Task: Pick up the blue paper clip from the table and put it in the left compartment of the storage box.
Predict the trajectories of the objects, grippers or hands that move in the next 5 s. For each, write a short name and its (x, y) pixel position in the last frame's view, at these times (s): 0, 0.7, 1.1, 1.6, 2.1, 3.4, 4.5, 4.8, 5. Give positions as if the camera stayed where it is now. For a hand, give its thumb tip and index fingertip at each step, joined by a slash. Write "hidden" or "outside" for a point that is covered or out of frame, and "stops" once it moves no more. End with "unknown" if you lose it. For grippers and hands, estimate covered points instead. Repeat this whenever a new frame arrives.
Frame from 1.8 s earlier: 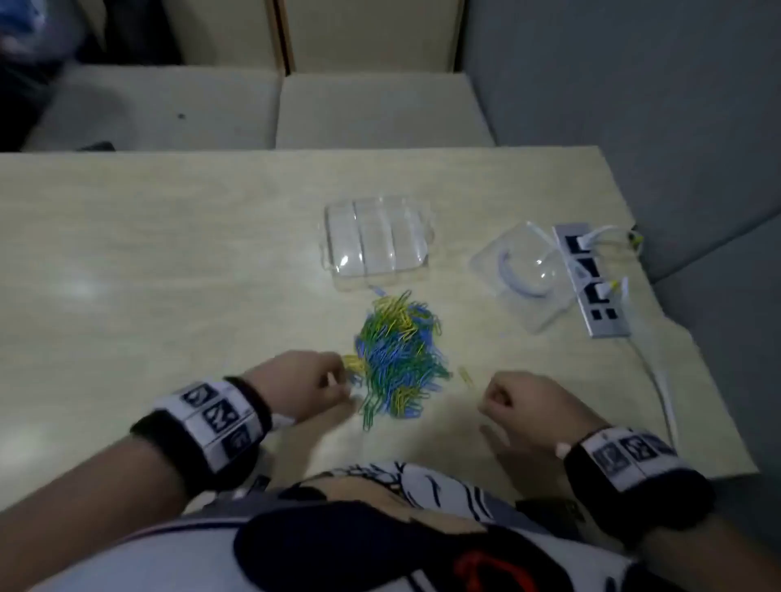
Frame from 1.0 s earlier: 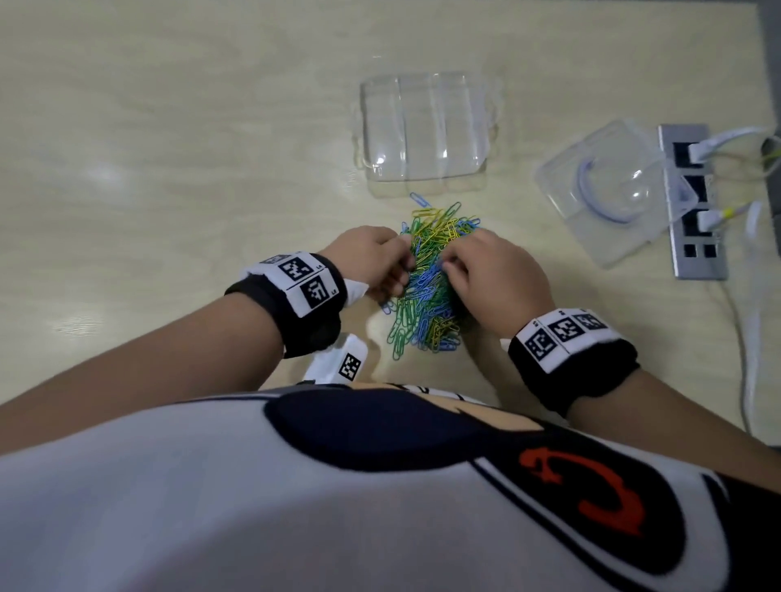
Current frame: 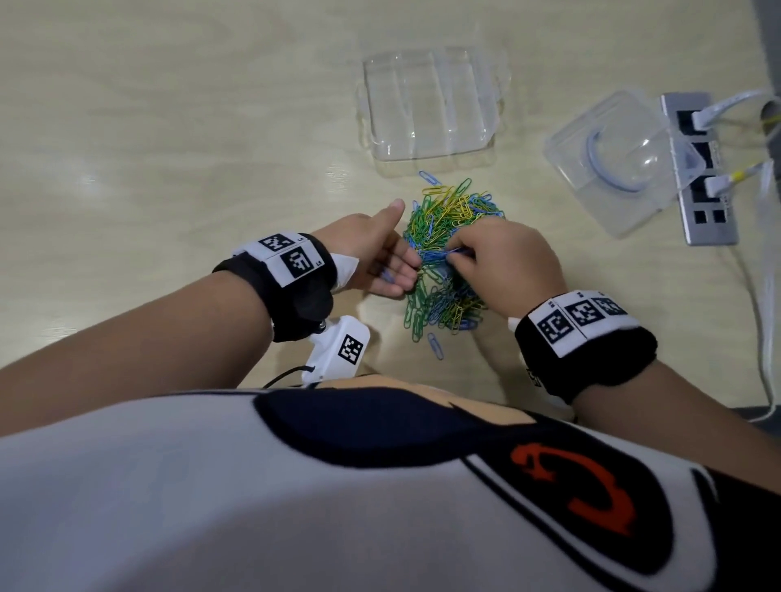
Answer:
bunch of blue paper clips: (388, 273) (391, 257) (384, 256) (383, 258) (381, 255) (360, 252) (375, 249) (384, 251) (374, 248)
left hand: (400, 199)/(417, 264) (397, 193)/(417, 252) (394, 230)/(408, 244) (394, 205)/(411, 251) (393, 199)/(411, 248) (370, 195)/(390, 245) (385, 205)/(401, 241) (395, 202)/(411, 240) (384, 199)/(399, 238)
right hand: (451, 250)/(448, 247) (435, 255)/(439, 248) (452, 240)/(453, 241) (441, 254)/(441, 253) (451, 245)/(456, 247) (421, 230)/(418, 231) (434, 217)/(433, 223) (423, 204)/(412, 197) (447, 213)/(436, 194)

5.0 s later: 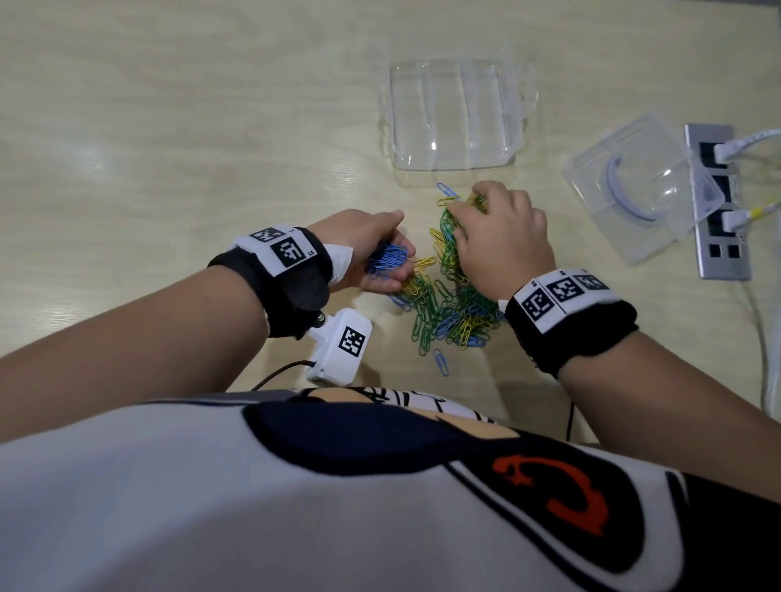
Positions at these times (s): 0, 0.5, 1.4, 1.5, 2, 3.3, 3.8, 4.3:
bunch of blue paper clips: (388, 259) (387, 266) (400, 256) (395, 255) (404, 256) (404, 260) (409, 264) (419, 265)
left hand: (402, 210)/(414, 251) (405, 220)/(413, 260) (413, 206)/(424, 250) (409, 206)/(420, 249) (417, 203)/(423, 244) (419, 207)/(430, 252) (427, 211)/(437, 258) (434, 208)/(447, 258)
right hand: (463, 229)/(454, 208) (450, 188)/(451, 191) (445, 223)/(433, 219) (448, 239)/(441, 238) (433, 242)/(433, 240) (522, 258)/(512, 245) (496, 255)/(491, 253) (475, 250)/(471, 246)

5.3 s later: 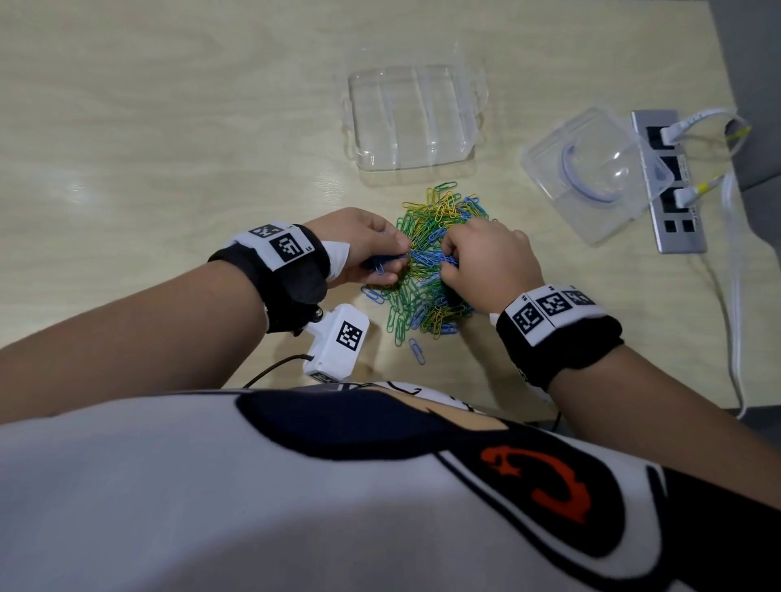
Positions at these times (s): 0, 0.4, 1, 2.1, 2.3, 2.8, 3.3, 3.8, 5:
bunch of blue paper clips: (382, 261) (386, 258) (389, 254) (386, 253) (390, 254) (381, 252) (387, 254) (381, 254) (399, 270)
left hand: (408, 246)/(407, 248) (406, 234)/(412, 248) (396, 204)/(410, 240) (398, 228)/(394, 214) (395, 228)/(407, 241) (397, 212)/(404, 240) (401, 228)/(416, 245) (393, 229)/(408, 245) (411, 244)/(423, 263)
right hand: (443, 256)/(444, 249) (450, 234)/(444, 231) (417, 237)/(401, 228) (400, 244)/(392, 237) (425, 224)/(414, 220) (463, 256)/(454, 255) (463, 269)/(463, 269) (450, 252)/(446, 245) (478, 311)/(471, 301)

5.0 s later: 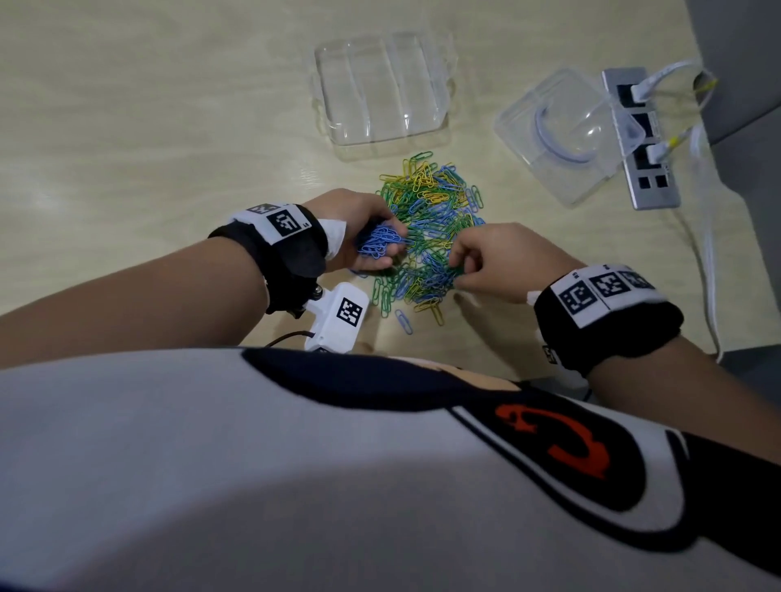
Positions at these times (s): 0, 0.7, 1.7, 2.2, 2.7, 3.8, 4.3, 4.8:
bunch of blue paper clips: (379, 240) (370, 237) (335, 200) (318, 110) (356, 105) (355, 118) stops
left hand: (390, 214)/(403, 233) (381, 215)/(395, 231) (340, 175)/(355, 188) (310, 88)/(336, 99) (332, 48)/(348, 81) (389, 220)/(391, 224) (388, 213)/(397, 224) (387, 196)/(401, 224)
right hand: (461, 277)/(454, 268) (441, 261)/(447, 255) (396, 190)/(400, 154) (391, 177)/(397, 129) (396, 192)/(403, 144) (426, 223)/(420, 213) (457, 199)/(450, 209) (443, 209)/(433, 197)

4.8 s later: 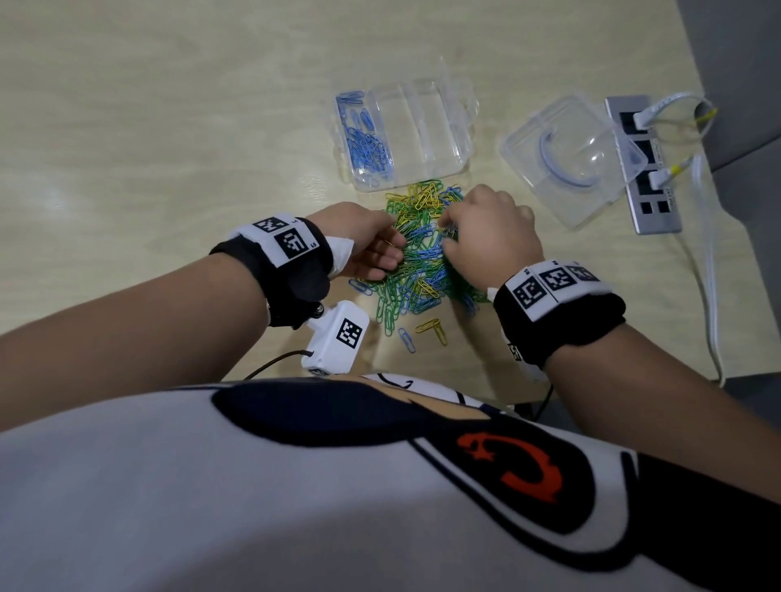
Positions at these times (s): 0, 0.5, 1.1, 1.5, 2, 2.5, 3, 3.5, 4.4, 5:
left hand: (394, 216)/(407, 245) (389, 219)/(402, 247) (380, 194)/(406, 242) (376, 188)/(402, 239) (392, 207)/(407, 238) (390, 206)/(407, 239) (386, 210)/(402, 237) (387, 204)/(402, 236) (396, 199)/(411, 241) (384, 197)/(407, 241)
right hand: (449, 231)/(439, 218) (437, 242)/(437, 242) (432, 232)/(429, 226) (448, 222)/(445, 220) (440, 214)/(436, 217) (464, 221)/(455, 224) (451, 240)/(446, 233) (448, 239)/(447, 239) (418, 239)/(416, 238) (433, 229)/(432, 230)

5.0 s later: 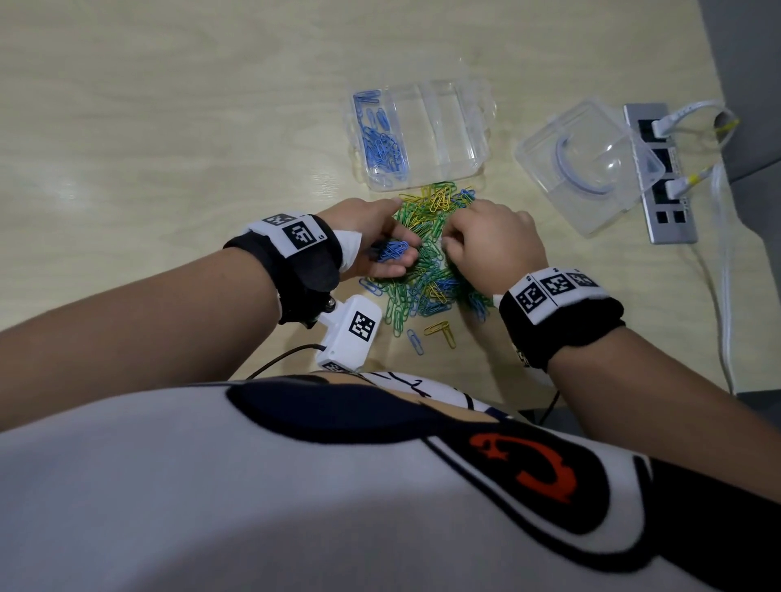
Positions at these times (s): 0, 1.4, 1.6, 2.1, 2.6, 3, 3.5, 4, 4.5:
left hand: (398, 198)/(419, 242) (401, 191)/(422, 235) (405, 186)/(421, 226) (394, 183)/(423, 229) (399, 174)/(427, 229) (397, 174)/(428, 235) (388, 170)/(419, 226) (389, 172)/(422, 229) (394, 177)/(422, 229)
right hand: (445, 231)/(445, 232) (457, 209)/(467, 209) (410, 235)/(418, 232) (414, 220)/(412, 220) (412, 231)/(410, 229) (431, 210)/(426, 212) (402, 238)/(412, 237) (409, 246)/(410, 248) (416, 239)/(410, 232)

